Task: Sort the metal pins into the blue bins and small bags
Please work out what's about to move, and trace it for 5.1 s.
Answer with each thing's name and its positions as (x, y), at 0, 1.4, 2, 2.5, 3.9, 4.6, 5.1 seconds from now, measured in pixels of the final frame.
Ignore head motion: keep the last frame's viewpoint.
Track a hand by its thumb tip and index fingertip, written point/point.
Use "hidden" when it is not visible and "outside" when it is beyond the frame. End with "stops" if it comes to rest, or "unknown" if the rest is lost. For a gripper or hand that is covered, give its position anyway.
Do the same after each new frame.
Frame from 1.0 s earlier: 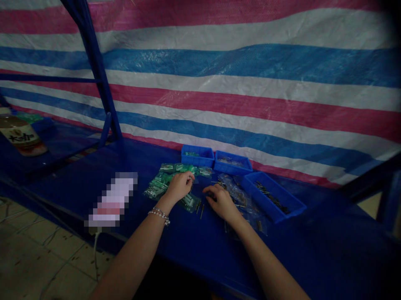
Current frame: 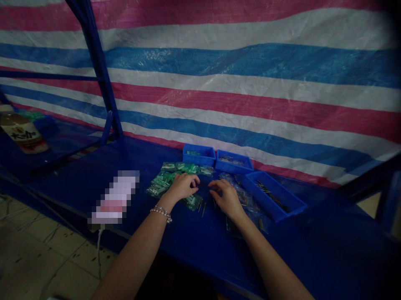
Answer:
thin metal pin: (210, 189) (209, 186) (209, 185) (208, 187) (209, 188) (226, 171) (286, 165)
left hand: (197, 189)/(199, 185) (206, 189)/(207, 190) (206, 185)/(207, 186) (206, 186)/(207, 186) (206, 186)/(207, 187) (204, 183)/(204, 184) (200, 181)/(201, 184)
right hand: (213, 191)/(208, 187) (215, 184)/(213, 189) (213, 186)/(211, 190) (212, 188)/(210, 191) (212, 190)/(211, 189) (233, 176)/(232, 177) (289, 173)/(291, 170)

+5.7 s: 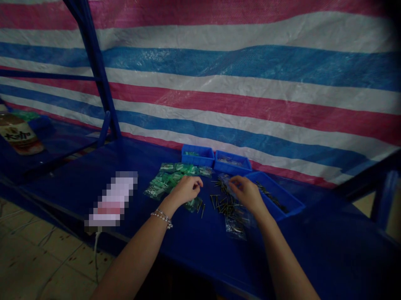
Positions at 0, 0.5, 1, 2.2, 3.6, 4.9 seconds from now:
small clear plastic bag: (235, 228) (235, 228) (224, 218) (212, 190) (211, 185) (211, 181)
left hand: (198, 188)/(203, 188) (199, 188)/(203, 188) (201, 190)/(205, 188) (209, 189)/(209, 190) (208, 188)/(206, 187) (209, 183)/(207, 184)
right hand: (231, 184)/(229, 183) (225, 215)/(223, 210) (223, 208)/(225, 209) (214, 189)/(215, 189) (211, 189)/(212, 192) (214, 185)/(213, 185)

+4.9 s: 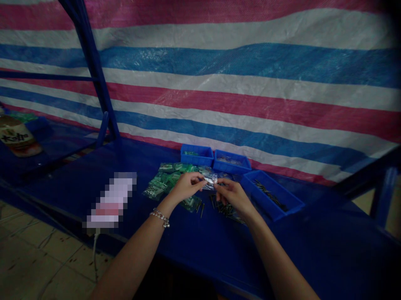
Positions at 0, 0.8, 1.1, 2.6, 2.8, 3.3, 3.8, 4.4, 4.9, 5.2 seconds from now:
small clear plastic bag: (210, 181) (209, 181) (208, 181) (216, 179) (225, 175) (230, 179) hidden hidden hidden hidden
left hand: (208, 183)/(206, 183) (206, 183)/(204, 174) (203, 182)/(204, 178) (203, 182)/(202, 179) (203, 181)/(202, 179) (203, 181)/(204, 179) (216, 174)/(217, 173) (222, 175)/(225, 170) stops
right hand: (213, 185)/(212, 184) (215, 185)/(214, 182) (214, 188)/(213, 182) (223, 179)/(222, 174) (231, 175)/(231, 169) (230, 171)/(235, 159) (218, 188)/(213, 180) (218, 191)/(214, 181) (220, 191)/(217, 180) (221, 190)/(217, 179)

